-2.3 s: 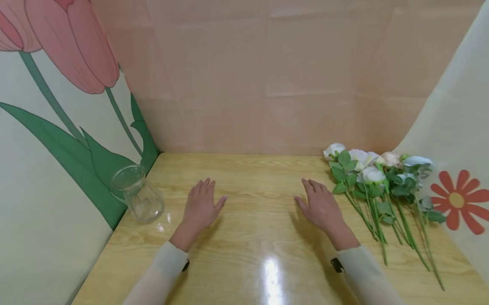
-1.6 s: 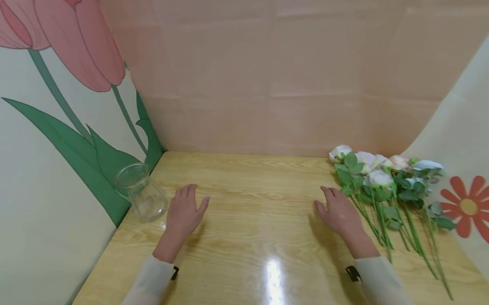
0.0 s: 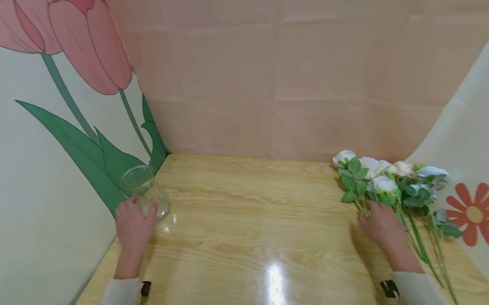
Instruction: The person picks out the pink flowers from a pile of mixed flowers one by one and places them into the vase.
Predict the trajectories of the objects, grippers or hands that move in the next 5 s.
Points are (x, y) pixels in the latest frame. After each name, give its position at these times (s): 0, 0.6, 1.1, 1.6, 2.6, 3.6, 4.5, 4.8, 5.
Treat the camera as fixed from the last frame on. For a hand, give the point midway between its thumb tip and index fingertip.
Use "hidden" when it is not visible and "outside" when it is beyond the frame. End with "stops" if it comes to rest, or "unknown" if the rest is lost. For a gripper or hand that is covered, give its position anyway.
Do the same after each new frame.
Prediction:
clear glass vase: (147, 194) (147, 194) (147, 194) (147, 195) (157, 197) (162, 199) (171, 203) stops
white flower with bare stem: (377, 193) (377, 193) (377, 193) (377, 193) (377, 193) (383, 180) (358, 173) (349, 174) (344, 173)
left hand: (157, 200) (152, 194) (157, 188) (159, 183) (169, 184) (176, 187) (186, 190) (189, 191) (190, 191)
right hand: (376, 207) (388, 211) (393, 215) (392, 218) (391, 219) (398, 215) (378, 208) (368, 206) (365, 205)

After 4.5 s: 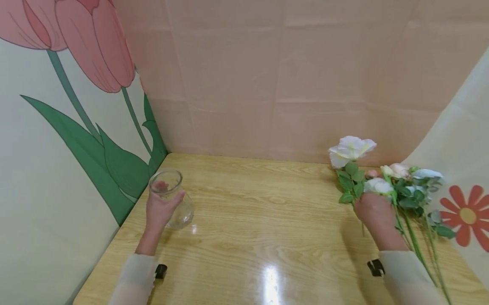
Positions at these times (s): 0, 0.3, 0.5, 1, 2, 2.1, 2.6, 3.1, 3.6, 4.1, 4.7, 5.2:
clear glass vase: (173, 200) (175, 200) (176, 200) (181, 201) (188, 204) (189, 204) (192, 206) (197, 206) stops
white flower with bare stem: (356, 174) (346, 174) (342, 174) (334, 173) (320, 174) (318, 174) (306, 175) (297, 176) (292, 178) (287, 177) (280, 179) (277, 181)
left hand: (187, 188) (189, 189) (191, 189) (195, 190) (203, 193) (204, 194) (207, 195) (211, 196) stops
right hand: (375, 207) (365, 206) (362, 205) (353, 203) (339, 202) (337, 202) (325, 201) (315, 201) (310, 202) (303, 201) (296, 200) (293, 203)

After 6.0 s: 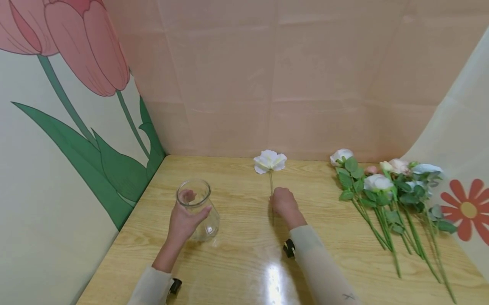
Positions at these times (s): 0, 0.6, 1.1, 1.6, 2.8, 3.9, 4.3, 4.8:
right hand: (286, 202) (296, 197) (314, 193) (334, 196) (366, 205) (379, 216) (377, 215) (376, 209)

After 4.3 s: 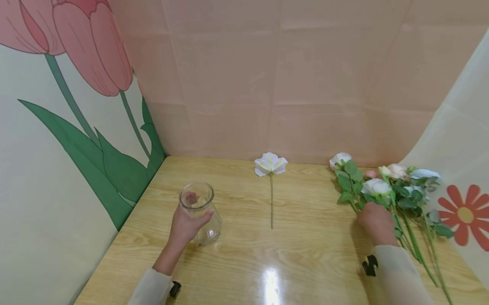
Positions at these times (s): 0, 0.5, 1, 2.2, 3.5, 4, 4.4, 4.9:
white rose with leafy stem: (352, 190) (355, 183) (342, 180) (312, 185) (296, 190) (293, 191) stops
right hand: (376, 219) (374, 212) (361, 207) (330, 210) (313, 211) stops

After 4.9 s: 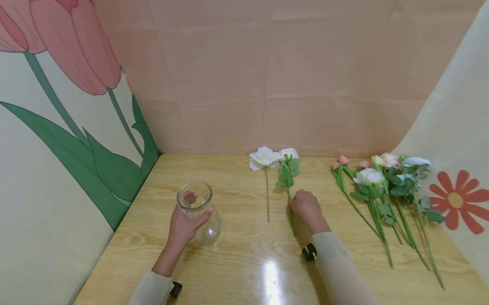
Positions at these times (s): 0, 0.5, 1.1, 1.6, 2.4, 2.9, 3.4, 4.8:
right hand: (307, 204) (318, 203) (335, 200) (348, 201) (361, 203) (366, 205) (368, 208) (369, 210)

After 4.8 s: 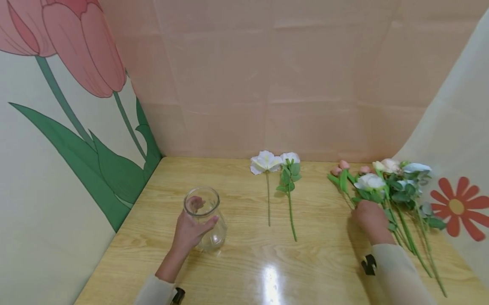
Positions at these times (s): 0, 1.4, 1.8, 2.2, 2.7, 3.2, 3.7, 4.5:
clear glass vase: (206, 219) (208, 220) (208, 220) (210, 220) (212, 220) (214, 222) stops
pink tulip with green leaves: (348, 196) (353, 179) (352, 179) (349, 179) (344, 179) (341, 177) (337, 177) (333, 176)
left hand: (222, 209) (225, 209) (224, 210) (227, 210) (228, 210) (231, 212) stops
right hand: (370, 215) (367, 197) (361, 196) (353, 195) (346, 196) (342, 195) (339, 196) (335, 195)

